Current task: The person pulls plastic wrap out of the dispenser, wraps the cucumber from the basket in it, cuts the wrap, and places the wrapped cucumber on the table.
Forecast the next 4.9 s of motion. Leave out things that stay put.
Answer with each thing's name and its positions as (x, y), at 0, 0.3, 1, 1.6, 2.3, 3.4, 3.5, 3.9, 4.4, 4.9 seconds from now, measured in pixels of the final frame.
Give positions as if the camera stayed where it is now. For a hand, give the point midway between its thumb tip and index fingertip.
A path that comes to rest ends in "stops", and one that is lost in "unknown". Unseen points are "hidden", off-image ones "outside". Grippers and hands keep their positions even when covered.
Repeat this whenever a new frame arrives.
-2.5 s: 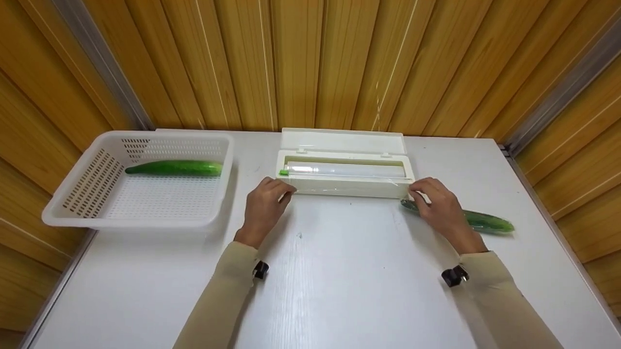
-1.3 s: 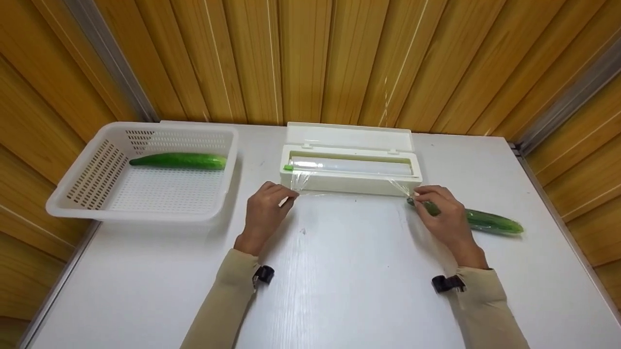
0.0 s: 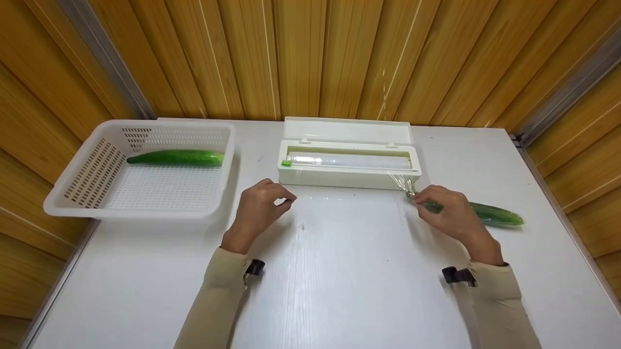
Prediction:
left hand: (297, 203) (296, 204) (296, 208) (295, 213) (293, 218) (297, 208) (298, 208) (300, 210) (301, 217) (299, 223)
right hand: (421, 209) (422, 211) (422, 215) (424, 218) (422, 223) (419, 211) (420, 207) (417, 217) (420, 219) (419, 226)

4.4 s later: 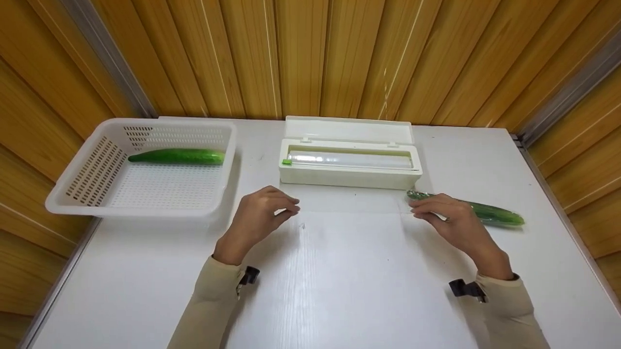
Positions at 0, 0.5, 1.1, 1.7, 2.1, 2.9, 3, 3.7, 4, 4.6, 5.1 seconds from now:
clear plastic wrap sheet: (352, 191) (352, 193) (351, 195) (352, 197) (352, 198) (353, 200) (352, 200) (354, 204) (353, 205) (352, 208) (351, 209)
left hand: (301, 215) (300, 222) (300, 224) (300, 227) (299, 229) (299, 234) (299, 234) (299, 242) (299, 246) (299, 252) (298, 256)
right hand: (420, 219) (420, 225) (420, 229) (420, 232) (420, 234) (423, 239) (424, 240) (426, 248) (427, 250) (423, 256) (421, 260)

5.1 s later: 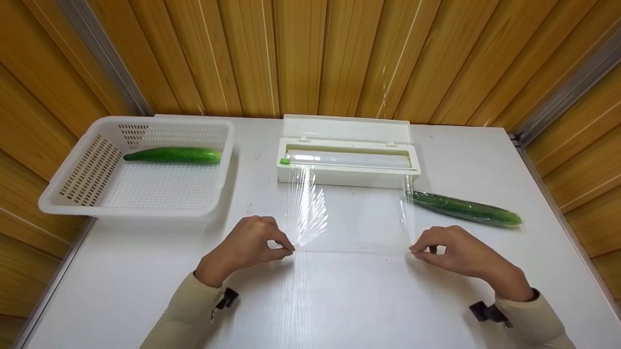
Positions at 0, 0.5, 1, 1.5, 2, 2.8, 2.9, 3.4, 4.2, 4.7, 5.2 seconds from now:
right hand: (420, 260) (415, 263) (409, 263) (408, 262) (403, 250) (404, 250) (404, 250) (403, 249) stops

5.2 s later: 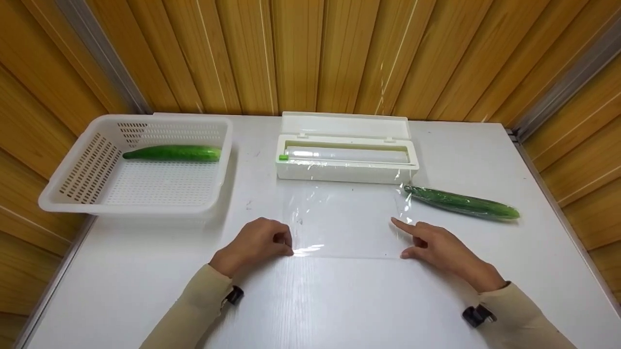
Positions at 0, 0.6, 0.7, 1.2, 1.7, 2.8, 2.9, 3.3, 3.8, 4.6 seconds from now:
green cucumber: (173, 152) (173, 152) (173, 152) (173, 152) (173, 152) (173, 152) (173, 152) (172, 151) (171, 157) (167, 174)
left hand: (295, 254) (297, 250) (296, 248) (282, 216) (233, 169) (206, 161) (206, 161) (206, 161) (197, 159) (192, 172)

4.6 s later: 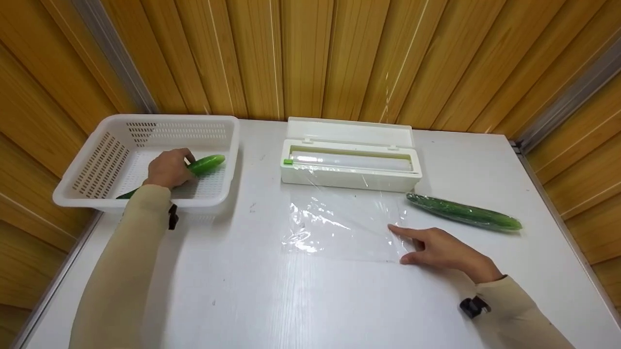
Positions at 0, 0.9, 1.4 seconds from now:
green cucumber: (175, 174) (192, 137) (231, 137)
left hand: (198, 173) (218, 129) (260, 135)

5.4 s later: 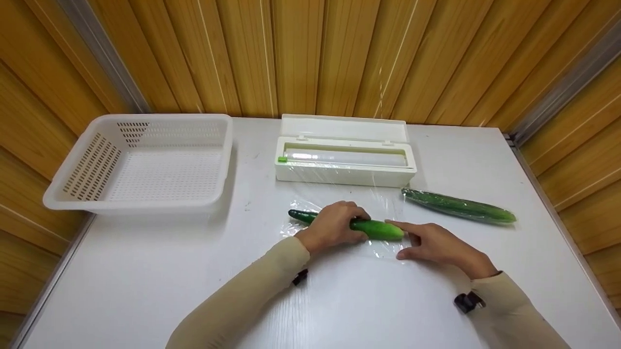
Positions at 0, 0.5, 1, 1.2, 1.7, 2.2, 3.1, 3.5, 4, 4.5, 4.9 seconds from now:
right hand: (397, 243) (398, 242) (403, 239) (409, 246) (407, 258) (411, 261) (414, 240) (409, 236) (410, 225) stops

